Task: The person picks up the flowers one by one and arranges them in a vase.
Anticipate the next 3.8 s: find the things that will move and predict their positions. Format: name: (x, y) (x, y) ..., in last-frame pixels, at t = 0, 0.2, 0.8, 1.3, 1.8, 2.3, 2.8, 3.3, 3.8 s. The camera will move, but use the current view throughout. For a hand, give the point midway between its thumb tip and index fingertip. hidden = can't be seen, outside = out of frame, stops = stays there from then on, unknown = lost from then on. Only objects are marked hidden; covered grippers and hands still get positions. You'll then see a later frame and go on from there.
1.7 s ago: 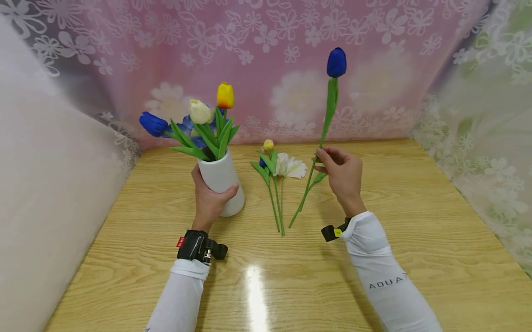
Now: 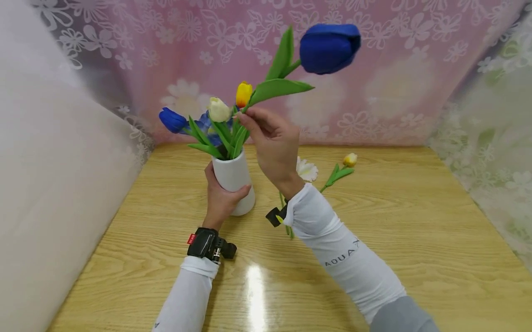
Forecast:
blue tulip with long stem: (268, 89) (244, 90) (201, 103) (181, 127) (190, 135) stops
cream tulip with green leaves: (329, 182) (329, 182) (329, 182) (329, 182) (329, 182) (329, 182) (329, 182) (329, 182) (340, 180)
right hand: (243, 118) (232, 123) (219, 138) (226, 144) (240, 148) (262, 147) (297, 159) (316, 179) (322, 193)

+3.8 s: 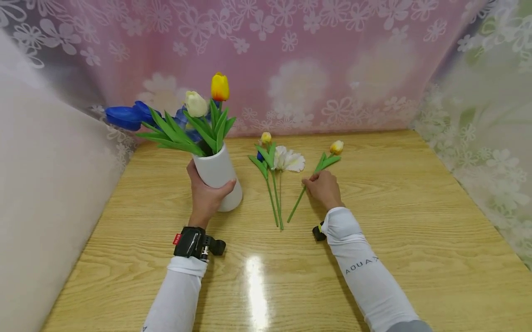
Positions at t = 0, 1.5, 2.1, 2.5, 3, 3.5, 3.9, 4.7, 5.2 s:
cream tulip with green leaves: (317, 172) (326, 157) (292, 76) (247, 63) (227, 71) (227, 76) (222, 81) (220, 108) (227, 133)
right hand: (309, 183) (322, 170) (279, 120) (243, 106) (225, 113) (223, 120) (219, 125) (218, 138) (255, 151)

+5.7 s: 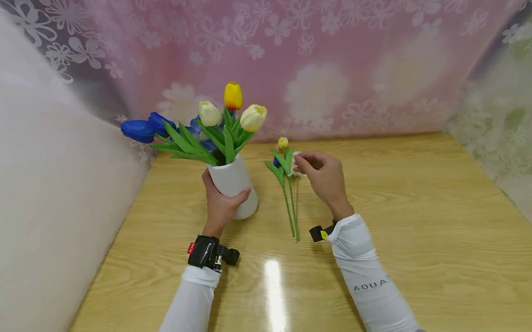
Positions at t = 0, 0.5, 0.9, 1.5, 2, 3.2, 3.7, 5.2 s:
cream tulip with green leaves: (288, 176) (288, 176) (288, 176) (285, 179) (290, 150) (273, 84) (240, 75) (208, 108)
right hand: (300, 158) (301, 174) (291, 187) (295, 193) (301, 166) (286, 119) (246, 110) (224, 141)

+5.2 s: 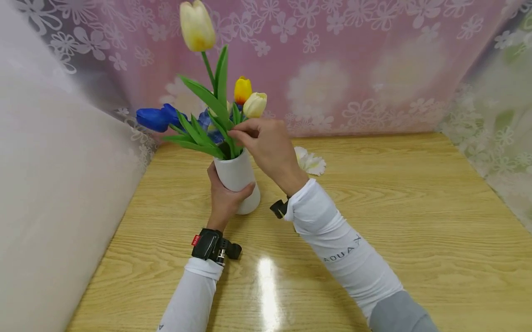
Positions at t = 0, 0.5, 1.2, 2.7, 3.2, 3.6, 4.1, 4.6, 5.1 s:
cream tulip with green leaves: (219, 101) (236, 128) (235, 138) stops
white iris on thin stem: (308, 165) (308, 165) (308, 165) (310, 168) (317, 154) (324, 136) (326, 114) (313, 84) (278, 69)
right hand: (233, 134) (247, 152) (289, 164) (306, 190) (312, 177) (316, 157) (314, 139) (295, 122) (265, 115)

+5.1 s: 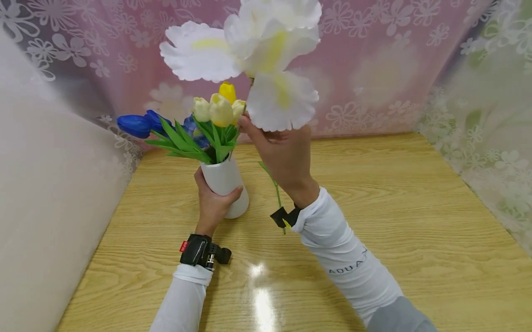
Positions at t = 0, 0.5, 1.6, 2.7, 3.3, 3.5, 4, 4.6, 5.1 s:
white iris on thin stem: (257, 74) (223, 93) (187, 121) (185, 129) stops
blue tulip with frayed leaf tip: (276, 184) (276, 184) (276, 184) (276, 184) (279, 183) (279, 184) (279, 184) (283, 179) (285, 159)
right hand: (248, 118) (231, 127) (216, 149) (254, 165) (279, 190) (279, 195) (285, 195) (285, 192) (287, 175)

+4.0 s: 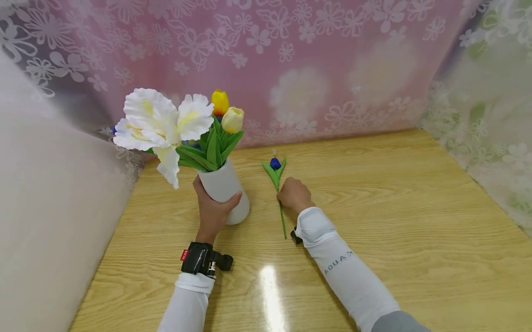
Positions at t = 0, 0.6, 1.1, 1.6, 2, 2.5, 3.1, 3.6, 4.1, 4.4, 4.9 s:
blue tulip with frayed leaf tip: (278, 187) (281, 183) (282, 162) (284, 143) (292, 118) (293, 109) (278, 107) (251, 107) (238, 119) (234, 136) (234, 136)
right hand: (285, 199) (285, 195) (285, 178) (285, 163) (280, 147) (267, 137) (254, 135) (240, 138) (231, 148) (229, 159) (246, 172)

